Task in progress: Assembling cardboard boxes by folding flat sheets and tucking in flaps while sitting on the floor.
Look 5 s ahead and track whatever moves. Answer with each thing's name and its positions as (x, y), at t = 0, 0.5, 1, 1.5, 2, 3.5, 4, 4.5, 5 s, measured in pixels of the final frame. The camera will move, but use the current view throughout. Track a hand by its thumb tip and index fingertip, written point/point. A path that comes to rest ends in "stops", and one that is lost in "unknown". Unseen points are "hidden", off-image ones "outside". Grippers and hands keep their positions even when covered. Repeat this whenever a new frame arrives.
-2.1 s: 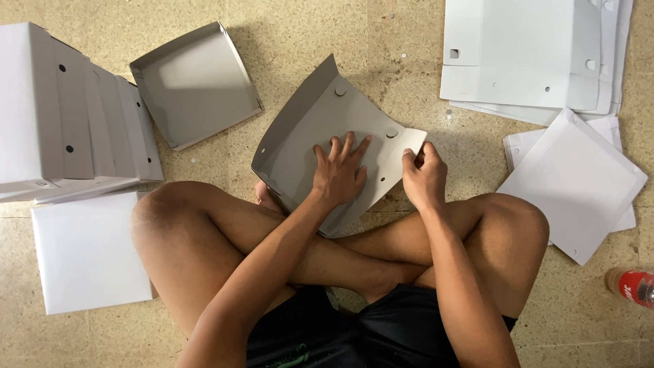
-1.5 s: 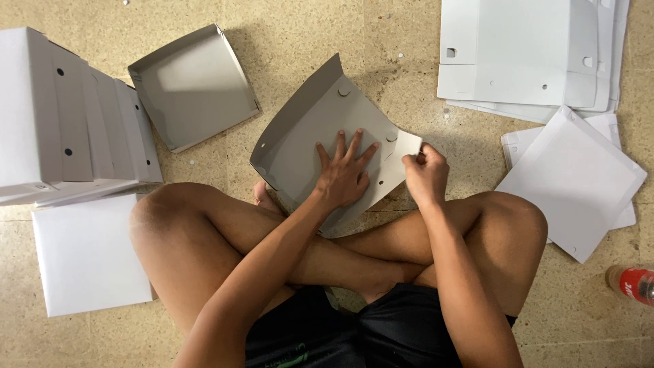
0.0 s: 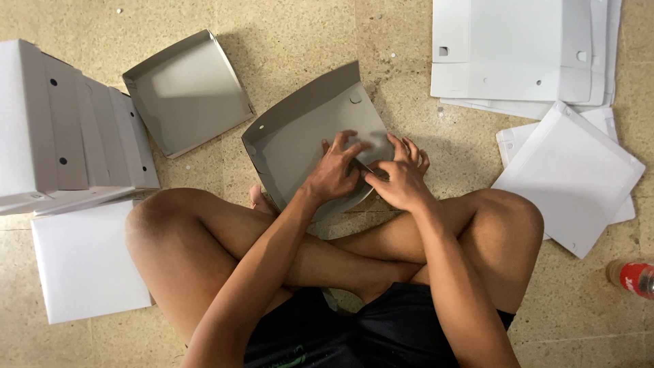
gray-and-white cardboard box base: (317, 143) (312, 140) (305, 146) (304, 149) (305, 147) (304, 135) (293, 141) (299, 141) (319, 142)
left hand: (356, 169)/(366, 147) (360, 158)/(360, 157) (357, 161)/(349, 158) (359, 175)/(356, 164) (358, 176)/(358, 163) (360, 160)/(361, 154) (354, 154)/(352, 150) (356, 168)/(362, 160) (375, 160)/(379, 155)
right hand: (366, 171)/(371, 169) (385, 151)/(386, 146) (372, 164)/(373, 152) (367, 165)/(369, 152) (366, 165)/(365, 151) (368, 159)/(373, 147) (356, 166)/(355, 152) (367, 163)/(365, 160) (371, 142)/(379, 146)

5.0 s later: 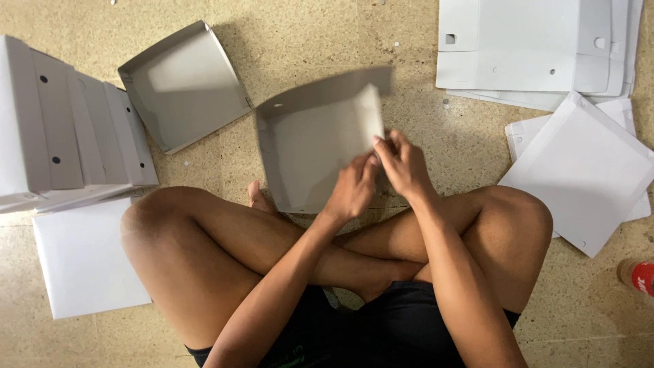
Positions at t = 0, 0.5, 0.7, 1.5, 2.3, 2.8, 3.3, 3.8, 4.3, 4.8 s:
gray-and-white cardboard box base: (320, 143) (354, 168) (347, 164) (349, 173) (326, 164) (331, 163) (331, 163) (338, 162) (334, 157) (323, 159)
left hand: (377, 161)/(382, 156) (381, 108)/(406, 68) (376, 93)/(385, 90) (344, 87)/(381, 96) (383, 148)/(384, 126) (376, 144)/(379, 129) (379, 148)/(380, 124) (374, 134)/(388, 123) (378, 133)/(380, 115) (376, 125)/(380, 117)
right hand: (374, 142)/(383, 146) (397, 138)/(400, 116) (400, 130)/(399, 125) (403, 123)/(393, 129) (396, 128)/(389, 138) (395, 127)/(388, 132) (393, 127)/(390, 133) (390, 127)/(389, 131) (382, 133)/(381, 136) (385, 133)/(387, 120)

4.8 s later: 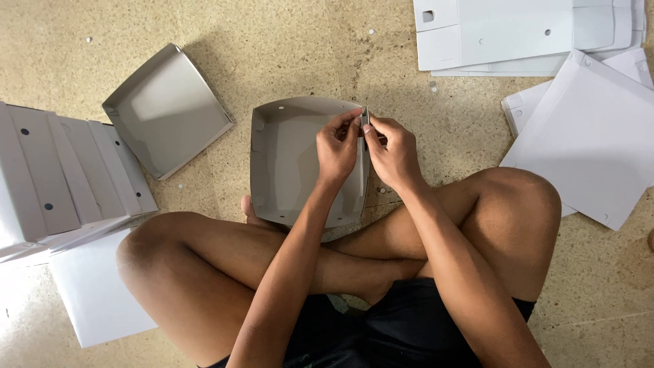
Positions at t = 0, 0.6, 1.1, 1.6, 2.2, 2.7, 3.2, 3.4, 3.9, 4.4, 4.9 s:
gray-and-white cardboard box base: (306, 164) (315, 169) (335, 148) (338, 160) (327, 175) (335, 150) (333, 149) (335, 152) (337, 148) (343, 167) (319, 132)
left hand: (357, 121)/(360, 112) (358, 129)/(365, 118) (288, 127)/(278, 90) (283, 132)/(291, 106) (289, 202)/(253, 152) (308, 207)/(293, 181) (276, 124)/(249, 102) (282, 119)/(269, 92) (280, 111)/(286, 97) (319, 221)/(288, 170) (223, 145)/(223, 130)
right hand: (366, 128)/(367, 114) (375, 127)/(375, 115) (384, 130)/(388, 111) (374, 110)/(367, 92) (371, 216)/(411, 136) (375, 203)/(388, 179) (372, 132)/(408, 94) (369, 103)/(377, 76) (372, 96)/(366, 82) (367, 232)/(378, 163) (366, 187)/(356, 151)

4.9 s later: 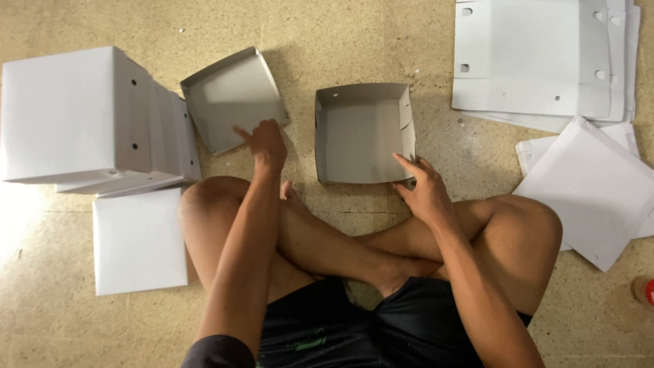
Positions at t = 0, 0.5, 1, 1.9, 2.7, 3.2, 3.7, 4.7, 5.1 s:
gray-and-white cardboard box base: (365, 134) (361, 136) (361, 136) (350, 173) (360, 167) (364, 167) (366, 163) (361, 157) (371, 132)
shallow cardboard box lid: (234, 99) (253, 43) (366, 101) (365, 128) (376, 120) (377, 117) (379, 112) (376, 113) (360, 76)
left hand: (269, 137)/(272, 125) (219, 85)/(221, 79) (338, 158)/(300, 135) (343, 174)/(301, 140) (335, 163)/(318, 140) (342, 161)/(329, 124) (338, 157)/(326, 125) (329, 149)/(309, 120) (334, 145)/(315, 126)
right hand: (398, 183)/(395, 151) (385, 179)/(424, 128) (404, 119)/(400, 98) (382, 180)/(387, 147) (399, 179)/(406, 138) (400, 170)/(399, 135) (402, 167)/(406, 131) (386, 160)/(393, 133) (391, 96)/(368, 73)

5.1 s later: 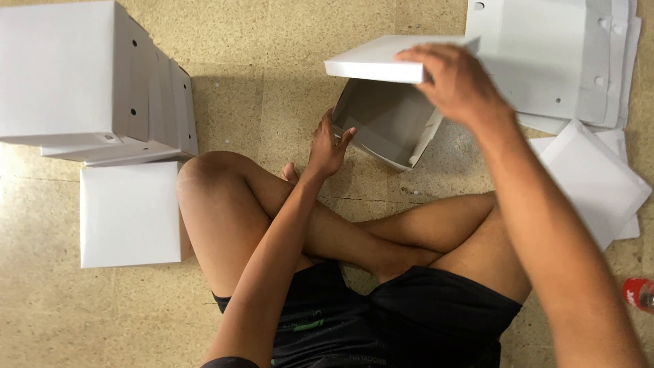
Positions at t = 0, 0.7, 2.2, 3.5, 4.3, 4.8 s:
gray-and-white cardboard box base: (388, 121) (382, 158) (398, 163) (395, 154) stops
shallow cardboard box lid: (393, 58) (385, 97) (402, 114) (403, 101) stops
left hand: (354, 130)/(333, 110) (379, 158)/(329, 112) (360, 163)/(361, 117) (354, 148)/(352, 122) (355, 139)/(352, 144) (357, 143)/(346, 136)
right hand: (419, 83)/(400, 57) (370, 116)/(367, 99) (444, 172)/(440, 123) (443, 154)/(450, 122) (436, 154)/(448, 134) (427, 161)/(443, 132)

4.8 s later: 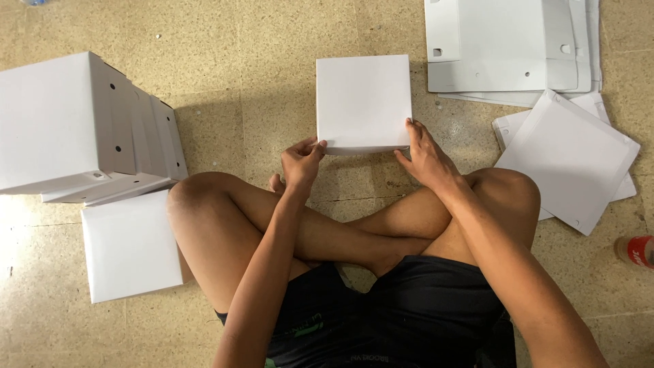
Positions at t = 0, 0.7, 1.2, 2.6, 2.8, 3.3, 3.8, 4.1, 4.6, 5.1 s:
gray-and-white cardboard box base: (364, 151) (369, 148) (368, 147) (300, 101) (298, 104) (353, 154) hidden hidden hidden hidden
shallow cardboard box lid: (364, 102) (368, 100) (369, 100) (321, 81) (323, 84) (343, 106) (320, 96) (99, 215) (117, 255) (104, 226)
left hand: (323, 143)/(314, 138) (326, 150)/(328, 125) (327, 153)/(328, 131) (319, 135)/(311, 117) (302, 139)/(288, 113) (320, 108)/(294, 87) (270, 99)/(264, 107) (9, 244)/outside (64, 262)/(62, 259) (70, 219)/(45, 212)
right hand: (397, 152)/(406, 122) (401, 151)/(411, 121) (404, 150)/(398, 118) (313, 136)/(307, 98) (308, 140)/(306, 98) (354, 108)/(356, 77) (362, 92)/(363, 99) (199, 206)/(197, 207) (149, 250)/(157, 238) (147, 213)/(147, 175)

